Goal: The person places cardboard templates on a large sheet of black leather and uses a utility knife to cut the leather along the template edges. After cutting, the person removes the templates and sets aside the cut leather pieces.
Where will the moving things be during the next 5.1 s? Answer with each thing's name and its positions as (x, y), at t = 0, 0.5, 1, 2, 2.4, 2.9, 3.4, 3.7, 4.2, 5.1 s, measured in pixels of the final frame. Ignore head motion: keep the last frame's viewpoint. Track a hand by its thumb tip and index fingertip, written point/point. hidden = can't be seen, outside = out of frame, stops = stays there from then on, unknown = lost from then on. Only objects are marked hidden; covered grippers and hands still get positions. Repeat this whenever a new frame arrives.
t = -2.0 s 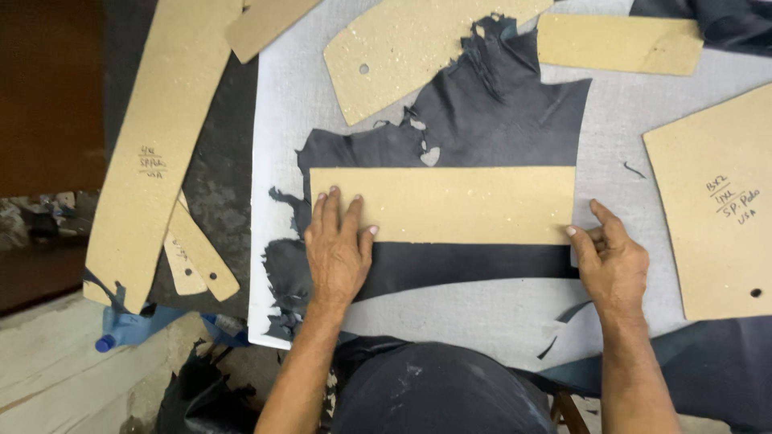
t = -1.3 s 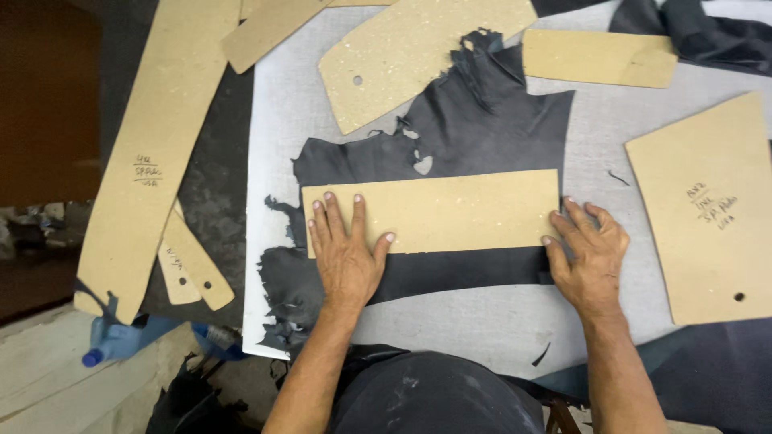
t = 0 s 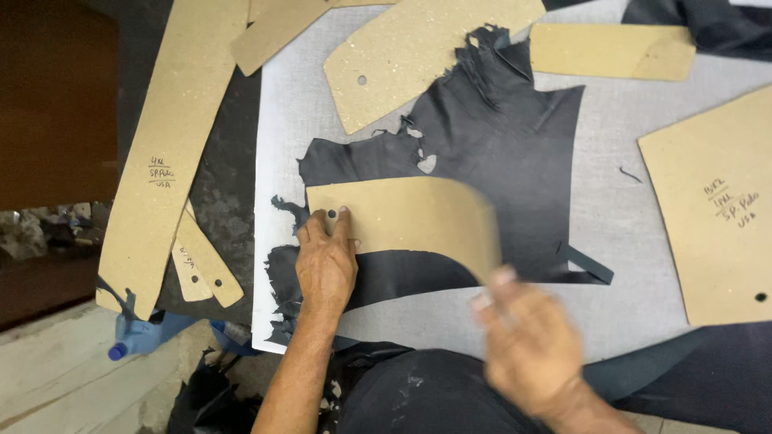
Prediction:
long rectangular cardboard template: (416, 215) (398, 213) (422, 212) (438, 211) (419, 183) stops
wide notched cardboard template: (719, 211) (719, 211) (719, 211) (719, 211) (719, 211) (771, 224) (722, 222) (426, 108) (228, 55) (228, 55)
metal utility knife: hidden hidden hidden hidden hidden hidden outside outside (714, 129) (262, 168)
left hand: (352, 241)/(338, 211) (358, 232)/(342, 201) (380, 232)/(348, 195) (379, 231)/(328, 199) (396, 233)/(339, 193) (410, 225)/(346, 180) (397, 223)/(333, 178) (397, 223)/(351, 175) (395, 218)/(319, 179) (370, 206)/(300, 173)
right hand: (485, 314)/(476, 291) (382, 329)/(377, 308) (530, 267)/(529, 248) (537, 242)/(544, 227) (533, 244)/(541, 216) (654, 231)/(709, 192) outside (526, 185)/(530, 153) (735, 152)/(740, 129) (305, 166)/(290, 153)

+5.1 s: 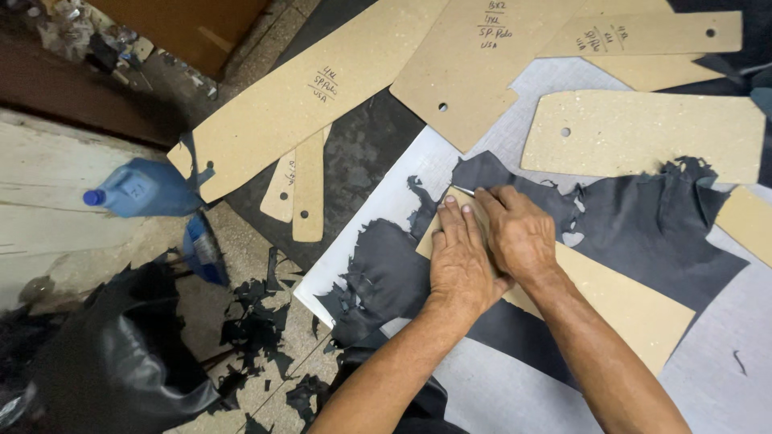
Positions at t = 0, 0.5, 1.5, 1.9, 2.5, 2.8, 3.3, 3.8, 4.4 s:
metal utility knife: (473, 194) (585, 248) (749, 402) outside (555, 378) (468, 239) (448, 241) (433, 276) (465, 261)
left hand: (513, 279)/(465, 206) (516, 281)/(454, 199) (681, 388)/(719, 341) (681, 388)/(712, 340) (516, 243)/(512, 237) (529, 240)/(532, 247) (518, 233)/(520, 237) (468, 226)/(544, 226) (483, 218)/(530, 229)
right hand: (489, 210)/(482, 189) (604, 288)/(592, 251) (722, 408)/(734, 385) outside (544, 400)/(553, 372) (463, 251)/(474, 236) (443, 242)/(451, 239) (430, 288)/(439, 275) (479, 297)/(468, 261)

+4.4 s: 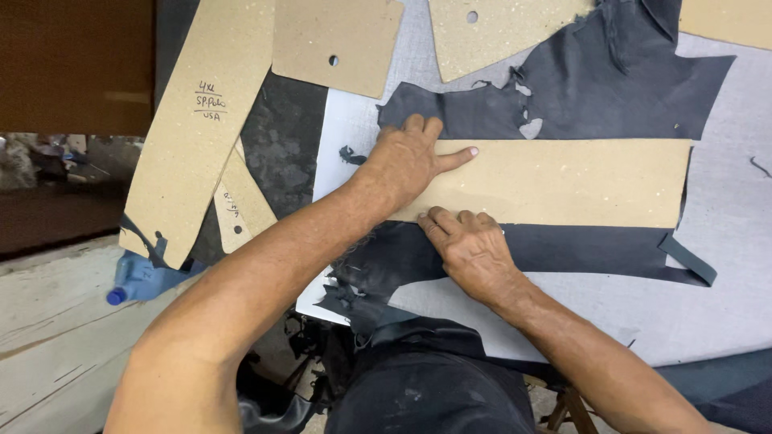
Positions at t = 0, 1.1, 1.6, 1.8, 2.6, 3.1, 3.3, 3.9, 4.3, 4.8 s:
long rectangular cardboard template: (537, 182) (518, 171) (357, 76) stops
metal utility knife: (422, 221) (666, 214) (660, 209) (708, 223) (711, 227) (507, 158) (497, 140) (481, 158) (477, 157) (495, 170)
ragged black leather sheet: (609, 90) (609, 90) (609, 90) (609, 90) (609, 90) (586, 83) (585, 95) (601, 95) (609, 89) (611, 72)
rectangular black leather panel: hidden hidden (555, 180) (587, 192) (599, 198) (619, 210) stops
left hand: (422, 168)/(472, 155) (442, 208)/(450, 150) (423, 211)/(421, 176) (467, 214)/(460, 181) (469, 169)/(484, 145) (449, 168)/(432, 143) (444, 159)/(432, 137) (455, 147)/(441, 141) (456, 143)/(444, 141) (430, 137)/(422, 128)
right hand: (454, 245)/(427, 216) (656, 225)/(670, 219) (652, 203)/(666, 206) (695, 225)/(707, 234) (704, 229)/(729, 227) (551, 174)/(530, 155) (530, 155)/(511, 139) (518, 166)/(489, 152) (525, 175)/(493, 152) (498, 181)/(498, 147)

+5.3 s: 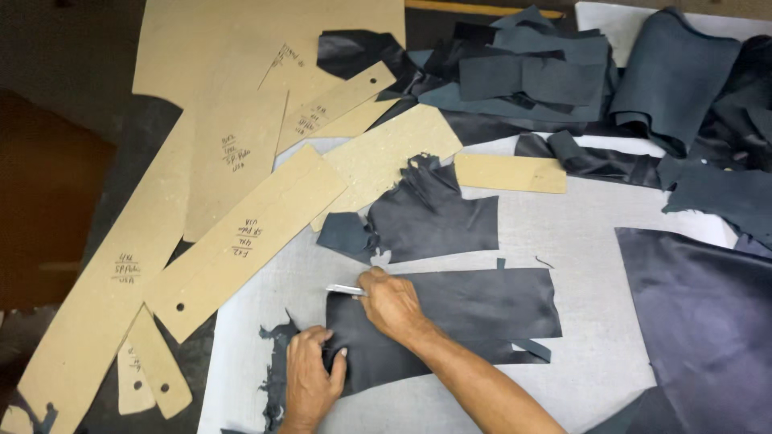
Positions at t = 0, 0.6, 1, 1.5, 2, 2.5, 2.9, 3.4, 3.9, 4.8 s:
metal utility knife: (349, 289) (365, 286) (465, 129) (520, 251) (666, 397) outside outside (511, 398) (546, 357) (374, 382)
rectangular black leather panel: (446, 309) (441, 305) (405, 325) stops
black leather panel with teal back: (482, 128) (482, 128) (479, 120) (490, 179) (547, 308) (501, 374) (456, 370) (411, 365) (420, 332) (453, 357)
left hand: (341, 347)/(327, 328) (323, 317)/(319, 319) (298, 328)/(293, 332) (360, 356)/(341, 325) (452, 296)/(450, 291) (442, 326)/(459, 304) (366, 331)/(365, 326) (323, 378)/(330, 359) (351, 382)/(357, 354) (357, 394)/(342, 341)
right hand: (361, 294)/(363, 284) (363, 284)/(365, 279) (480, 139)/(476, 129) (532, 234)/(526, 220) (674, 375)/(656, 359) outside outside (492, 398)/(508, 409) (525, 355)/(536, 361) (368, 381)/(364, 350)

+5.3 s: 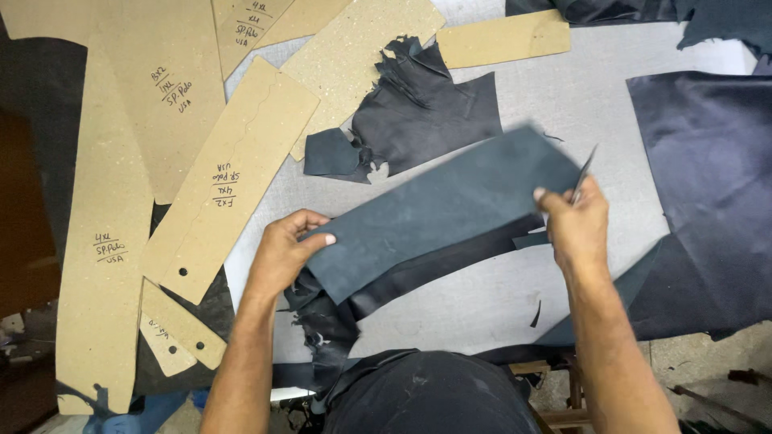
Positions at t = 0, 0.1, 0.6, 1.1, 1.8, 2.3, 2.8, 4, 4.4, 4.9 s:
metal utility knife: (584, 176) (556, 223) (544, 172) (547, 193) (508, 132) (481, 90) (450, 140) (468, 148) (477, 129) (526, 40)
ragged black leather sheet: (416, 115) (416, 115) (416, 115) (416, 115) (416, 115) (409, 91) (377, 165) (353, 190) (371, 180) (349, 156)
black leather panel with teal back: (440, 207) (439, 218) (457, 200) (455, 153) (425, 64) outside stops
left hand: (334, 240)/(331, 225) (334, 234)/(325, 216) (333, 230)/(311, 221) (323, 232)/(306, 224) outside (322, 146)/(303, 134) (271, 201)/(263, 199) (472, 225)/(445, 172) (382, 227)/(345, 193) (356, 241)/(331, 222)
right hand: (537, 189)/(552, 180) (536, 227)/(552, 212) (526, 199)/(543, 194) (532, 190)/(535, 181) (520, 63)/(528, 55) (479, 109)/(497, 106) (445, 159)/(454, 153) (453, 167)/(457, 164) (455, 153)/(460, 151) (528, 59)/(521, 28)

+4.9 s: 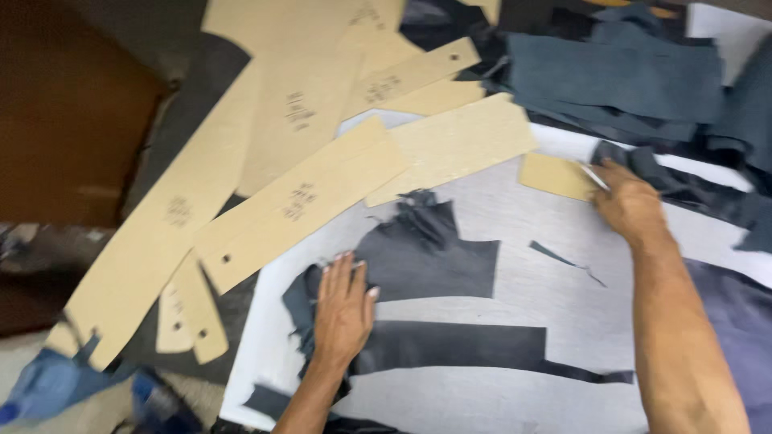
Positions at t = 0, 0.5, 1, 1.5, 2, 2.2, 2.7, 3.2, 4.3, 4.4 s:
metal utility knife: (596, 178) (504, 247) (422, 297) (517, 258) (393, 227) (379, 222) (493, 239) (489, 250) (364, 266) (366, 272)
small rectangular cardboard template: (573, 181) (466, 234) (410, 245) (419, 246) stops
left hand: (375, 287)/(360, 260) (341, 269)/(336, 247) (363, 274)/(368, 247) (427, 297)/(415, 253) (426, 304)/(414, 256) (424, 305)/(410, 259) (423, 294)/(419, 253) (433, 266)/(456, 238) (439, 229)/(423, 219) (432, 227)/(429, 222)
right hand: (592, 195)/(595, 167) (524, 250)/(522, 247) (433, 296)/(427, 281) (518, 277)/(523, 254) (419, 243)/(401, 224) (396, 238)/(378, 217) (511, 262)/(490, 233) (492, 266)/(495, 246) (362, 276)/(364, 255) (378, 292)/(371, 270)

